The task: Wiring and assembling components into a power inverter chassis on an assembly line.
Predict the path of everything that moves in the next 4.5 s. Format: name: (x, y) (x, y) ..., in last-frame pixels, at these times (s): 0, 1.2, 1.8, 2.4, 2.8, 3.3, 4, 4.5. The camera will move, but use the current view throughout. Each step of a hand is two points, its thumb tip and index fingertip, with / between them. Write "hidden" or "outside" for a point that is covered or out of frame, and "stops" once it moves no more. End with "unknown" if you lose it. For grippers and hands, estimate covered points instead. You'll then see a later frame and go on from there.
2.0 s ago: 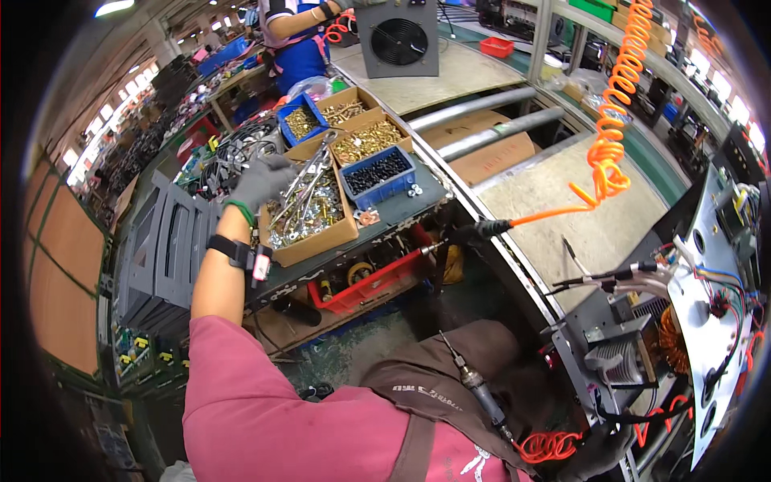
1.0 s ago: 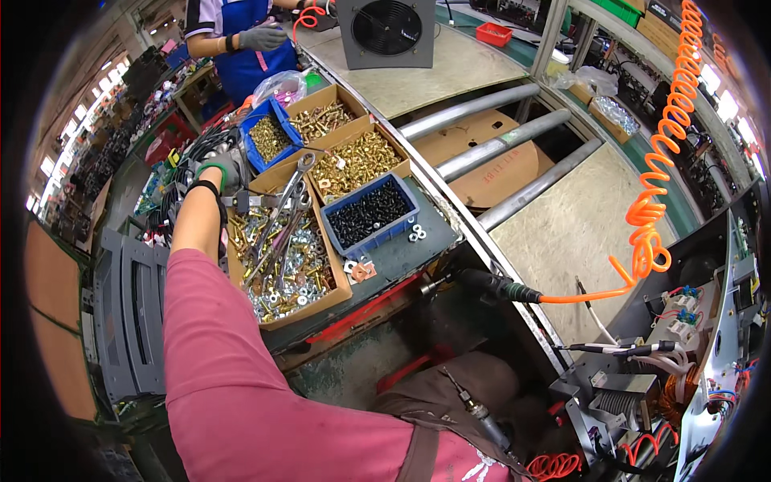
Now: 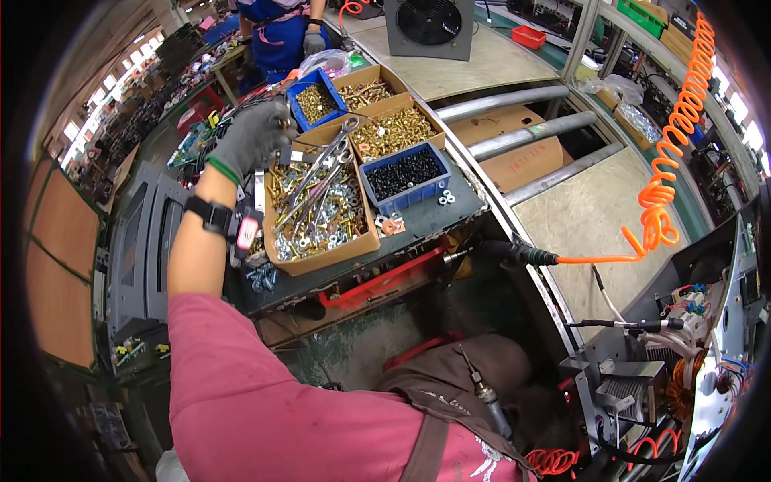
thick black cable: (638, 458) (638, 454) (636, 451) (639, 452) (636, 453) (641, 445) (647, 435) (626, 451)
left hand: (278, 111)/(285, 116) (331, 241)/(323, 226) (329, 222)/(321, 221) (342, 175)/(343, 173) (343, 182)/(342, 174) (350, 162)/(337, 156) (575, 320)/(564, 321) (333, 205)/(321, 204)
right hand: (608, 449)/(617, 446) (605, 447)/(614, 447) (604, 446)/(615, 446) (603, 446)/(616, 445) (604, 447)/(617, 444) (602, 453)/(616, 442) (593, 454)/(607, 446) (600, 454)/(615, 441)

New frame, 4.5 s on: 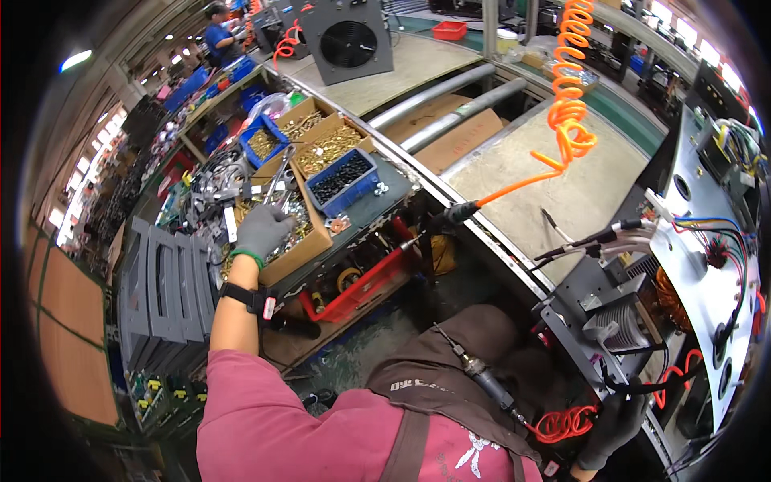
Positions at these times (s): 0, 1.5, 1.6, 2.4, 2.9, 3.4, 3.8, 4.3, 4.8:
small brass bolt with washer: hidden (579, 296) (578, 296) (580, 304) (585, 299) (585, 301) (584, 302) (596, 319) (598, 320)
left hand: (291, 221)/(283, 224) (575, 290)/(582, 292) (575, 289)/(581, 290) (586, 279)/(601, 287) (576, 321)/(602, 300) (574, 318)/(587, 300) (568, 313)/(598, 301) (594, 319)/(590, 317) (595, 319)/(587, 312)
right hand: (621, 399)/(633, 380) (630, 382)/(640, 374) (630, 382)/(639, 374) (628, 381)/(638, 372) (626, 386)/(635, 376) (622, 390)/(633, 382) (622, 389)/(633, 381) (620, 390)/(629, 383) (616, 393)/(625, 383)

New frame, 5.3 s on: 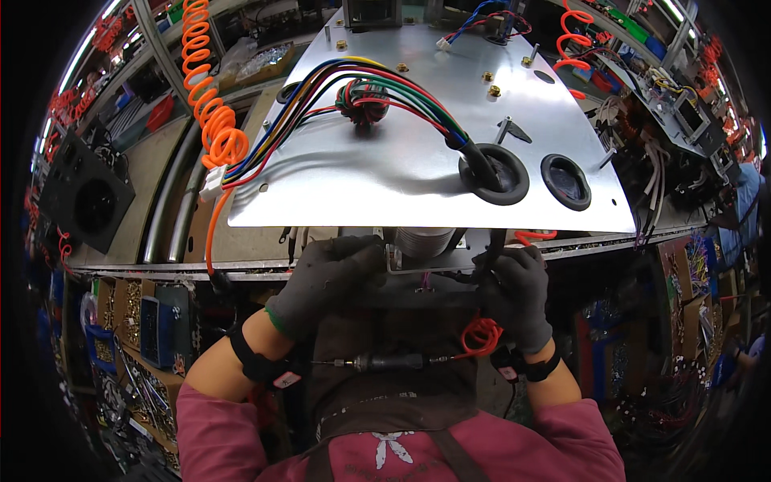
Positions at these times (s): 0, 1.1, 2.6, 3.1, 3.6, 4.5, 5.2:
thick black cable: (494, 248) (496, 257) (510, 252) (512, 258) stops
left hand: (379, 249)/(384, 261) (381, 285)/(383, 249) (390, 262)/(391, 257) (390, 269)/(392, 243) (387, 264)/(387, 248) (385, 264)/(385, 249) (383, 266)/(381, 251)
right hand: (483, 272)/(482, 261) (452, 330)/(455, 310) (425, 264)/(424, 241) (418, 273)/(414, 248) (408, 263)/(407, 246) (410, 261)/(410, 244) (411, 257)/(411, 246)

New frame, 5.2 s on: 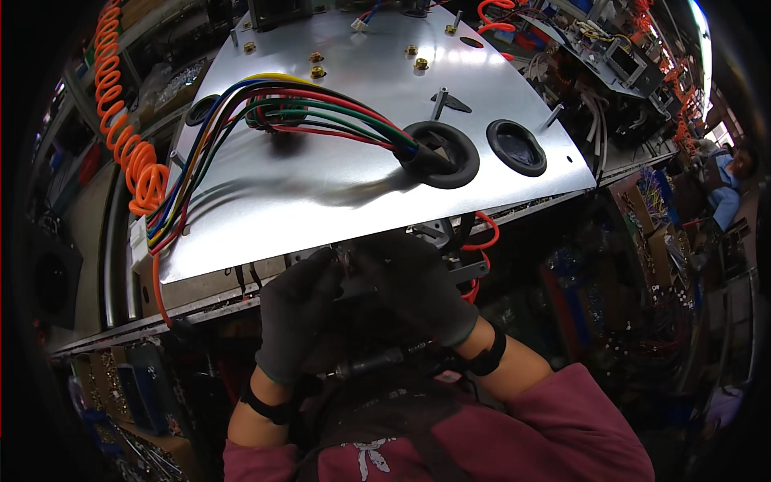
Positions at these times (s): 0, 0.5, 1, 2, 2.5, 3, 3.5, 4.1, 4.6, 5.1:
inverter chassis with silver top plate: (349, 142) (349, 142) (349, 142) (349, 142) (349, 142) (349, 142) (349, 142) (353, 139) (299, 138) (245, 178)
thick black cable: (461, 235) (465, 233) (458, 232) (459, 229) (456, 232) (459, 232) (455, 231) (479, 228) hidden hidden
left hand: (336, 272)/(331, 256) (338, 272)/(333, 251) (332, 271)/(330, 250) (333, 270)/(330, 255) (334, 269)/(330, 255) (332, 268)/(327, 250) (336, 269)/(326, 251) (333, 314)/(329, 296) (255, 314)/(250, 299) (230, 300)/(218, 284)
right hand: (362, 256)/(360, 245) (355, 260)/(351, 241) (356, 264)/(354, 254) (356, 257)/(351, 232) (354, 261)/(348, 238) (354, 265)/(354, 245) (343, 267)/(343, 238) (449, 276)/(453, 262) (381, 306)/(378, 289) (335, 320)/(324, 303)

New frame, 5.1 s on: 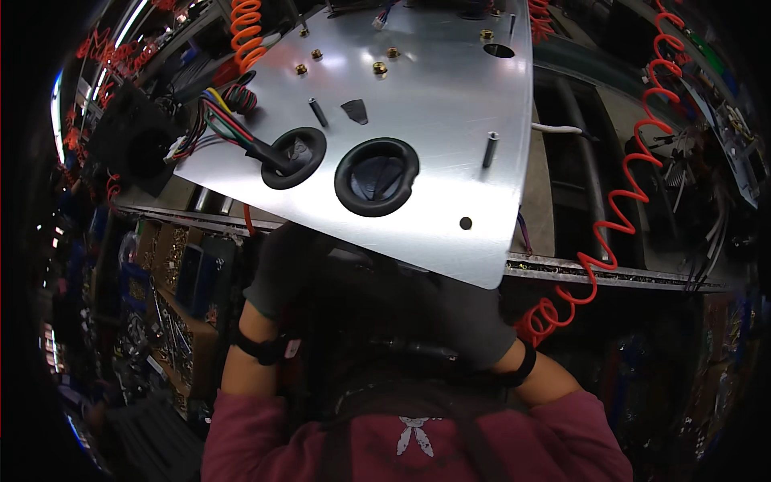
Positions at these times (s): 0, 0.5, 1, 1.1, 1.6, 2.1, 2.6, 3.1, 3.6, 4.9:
inverter chassis with silver top plate: (392, 139) (399, 145) (394, 142) (394, 142) (403, 142) (403, 143) (365, 142) (397, 111) stops
left hand: (331, 238)/(326, 219) (335, 234)/(338, 208) (341, 225)/(349, 211) (338, 226)/(339, 208) (339, 238)/(312, 207) (333, 229)/(317, 210) (317, 234)/(308, 218) (316, 220)/(314, 215) (341, 228)/(337, 222) (413, 362)/(422, 341)
right hand: (417, 299)/(416, 280) (458, 273)/(443, 258) (461, 271)/(445, 275) (453, 281)/(442, 274) (454, 294)/(439, 269) (441, 289)/(432, 272) (430, 289)/(413, 276) (608, 294)/(613, 273) (666, 361)/(665, 357) (725, 304)/(727, 307)

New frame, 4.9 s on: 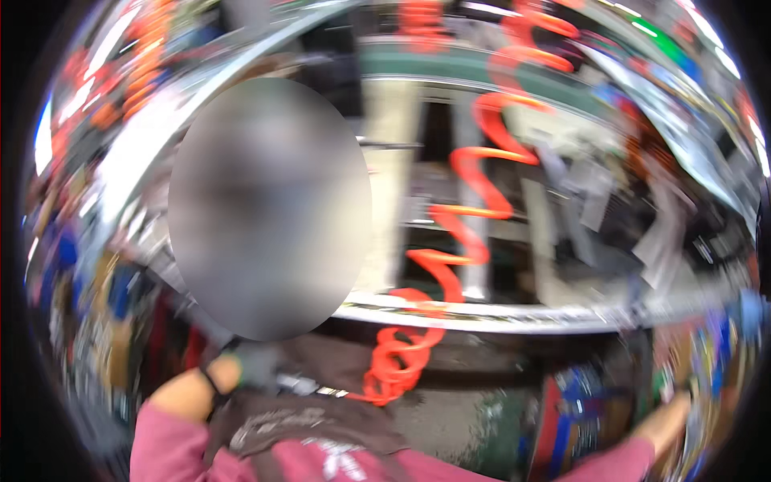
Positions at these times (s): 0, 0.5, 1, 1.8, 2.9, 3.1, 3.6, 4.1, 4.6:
pneumatic screwdriver with red coiled hose: (289, 383) (292, 384) (309, 384) (300, 380) stops
short green wire with blue capacitors and purple terminal: hidden hidden hidden (250, 386) (203, 371) (201, 370) (210, 338) (232, 368) (221, 294)
left hand: (279, 392)/(294, 373) (271, 395)/(278, 375) (288, 394)/(296, 379) (137, 411)/(135, 414) (136, 325)/(137, 327) (134, 326)/(135, 328) (129, 319)/(142, 313) (209, 324)/(237, 326) (222, 305)/(248, 291)

